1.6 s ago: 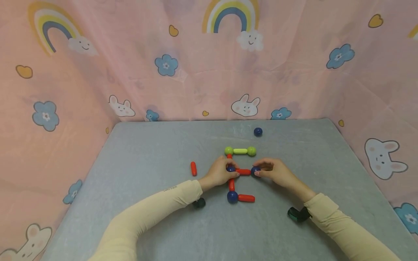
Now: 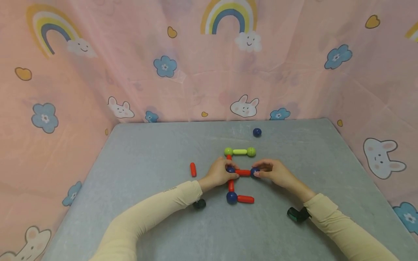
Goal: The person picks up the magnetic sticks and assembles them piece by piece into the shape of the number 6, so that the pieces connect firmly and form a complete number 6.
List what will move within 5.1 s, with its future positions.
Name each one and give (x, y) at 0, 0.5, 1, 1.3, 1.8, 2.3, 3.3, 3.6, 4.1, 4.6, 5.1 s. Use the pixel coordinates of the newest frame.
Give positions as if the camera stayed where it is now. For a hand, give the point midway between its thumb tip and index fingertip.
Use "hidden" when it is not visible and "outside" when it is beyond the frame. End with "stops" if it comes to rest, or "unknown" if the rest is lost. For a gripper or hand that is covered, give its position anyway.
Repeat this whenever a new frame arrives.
red magnetic stick: (193, 170) (193, 170) (193, 170) (193, 170) (193, 170) (193, 170) (193, 170) (192, 171) (192, 173) (192, 175) (209, 164)
left hand: (244, 172) (242, 171) (228, 172) (233, 191) (235, 197) stops
right hand: (258, 169) (258, 169) (258, 169) (258, 169) (255, 160) (215, 156) (199, 168) (198, 169) (197, 172) (198, 174) (214, 163)

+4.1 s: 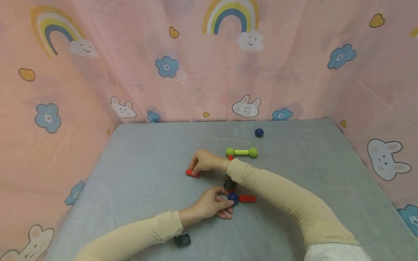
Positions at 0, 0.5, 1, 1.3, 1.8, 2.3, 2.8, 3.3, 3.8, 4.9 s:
red magnetic stick: (193, 173) (193, 175) (210, 164) (232, 162) (256, 171) (265, 180) (265, 186) (263, 187) (261, 187) (259, 186)
left hand: (238, 198) (238, 198) (240, 198) (240, 198) (239, 198) (238, 178) (255, 169) (261, 171) stops
right hand: (198, 172) (199, 174) (215, 163) (237, 160) (260, 169) (269, 177) (269, 182) (268, 185) (265, 185) (264, 186)

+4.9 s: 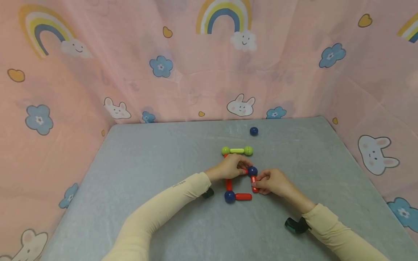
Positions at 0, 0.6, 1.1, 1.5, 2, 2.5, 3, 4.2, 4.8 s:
dark blue magnetic ball: (253, 131) (253, 131) (253, 131) (253, 131) (253, 131) (252, 132) (253, 134) (262, 184) (258, 193)
left hand: (255, 169) (255, 169) (255, 168) (247, 180) (244, 194) stops
right hand: (259, 183) (259, 183) (260, 182) (267, 156) (261, 130) (255, 130) (257, 132) (265, 182) (260, 192)

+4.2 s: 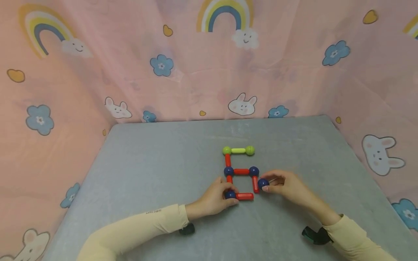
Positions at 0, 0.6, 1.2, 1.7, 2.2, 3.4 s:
dark blue magnetic ball: (263, 184) (259, 194) (259, 197) stops
left hand: (244, 197) (243, 197) (243, 196) (252, 176) (263, 179) (262, 180)
right hand: (267, 182) (262, 192) (262, 196) stops

